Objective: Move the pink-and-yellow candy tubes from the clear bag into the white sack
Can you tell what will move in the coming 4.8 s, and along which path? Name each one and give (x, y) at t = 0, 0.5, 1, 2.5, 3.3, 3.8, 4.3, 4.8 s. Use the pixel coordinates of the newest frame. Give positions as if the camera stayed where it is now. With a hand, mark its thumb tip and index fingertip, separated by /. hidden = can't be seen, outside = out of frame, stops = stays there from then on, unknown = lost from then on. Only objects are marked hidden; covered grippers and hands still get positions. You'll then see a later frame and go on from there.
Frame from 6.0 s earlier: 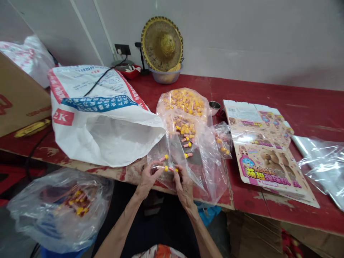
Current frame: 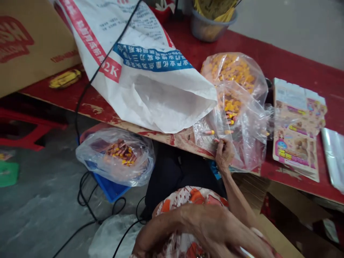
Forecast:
pink candy tube with yellow cap: (209, 133) (209, 133) (209, 133) (204, 131) (167, 139) hidden hidden hidden
pink candy tube with yellow cap: (218, 141) (218, 140) (218, 140) (212, 134) (213, 134) (212, 133) (213, 133) (205, 133)
right hand: (221, 141)/(219, 141) (221, 141)/(217, 140) (220, 141)/(215, 139) (214, 134)/(208, 133) (215, 135)/(210, 132) (215, 133)/(209, 131) (214, 135)/(209, 130) (208, 133)/(202, 128)

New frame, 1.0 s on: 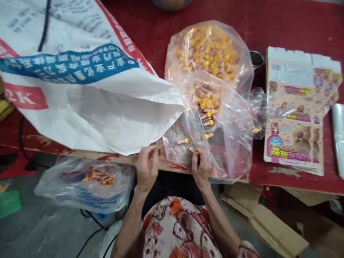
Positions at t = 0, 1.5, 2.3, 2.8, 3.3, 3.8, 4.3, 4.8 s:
pink candy tube with yellow cap: (183, 141) (172, 146) (129, 164) hidden hidden hidden hidden hidden
pink candy tube with yellow cap: (193, 150) (186, 145) (187, 144) (185, 144) (185, 144) (174, 148) (188, 147) (199, 144)
left hand: (156, 152)/(156, 147) (176, 148)/(170, 144) (135, 164)/(131, 161) (147, 121)/(145, 117) (147, 116)/(144, 110) (170, 147)/(166, 145) (186, 148)/(182, 148) (198, 144)/(192, 143)
right hand: (195, 153)/(191, 149) (187, 146)/(182, 143) (188, 147)/(184, 142) (187, 145)/(182, 141) (187, 147)/(181, 142) (177, 148)/(170, 143) (217, 143)/(212, 135) (206, 148)/(201, 143)

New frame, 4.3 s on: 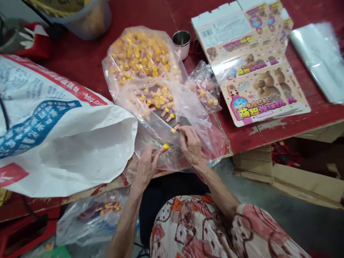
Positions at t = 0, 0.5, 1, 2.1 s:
pink candy tube with yellow cap: (163, 149) (170, 142) (153, 153) hidden
left hand: (159, 151)/(158, 153) (166, 144)/(164, 144) (155, 151)/(152, 152) (152, 154)/(152, 153)
right hand: (182, 135)/(175, 130) (176, 144)/(171, 141) (167, 151)/(160, 149) (160, 148)/(158, 141)

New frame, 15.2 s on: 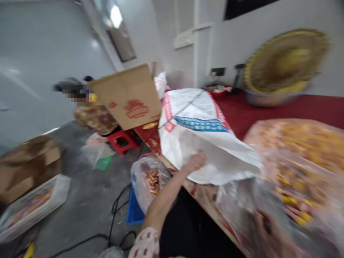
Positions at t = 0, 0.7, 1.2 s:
pink candy tube with yellow cap: hidden (244, 206) (252, 220)
pink candy tube with yellow cap: hidden (262, 203) (260, 212)
left hand: (209, 158)/(211, 157) (255, 193)/(236, 181) (257, 204)/(249, 193)

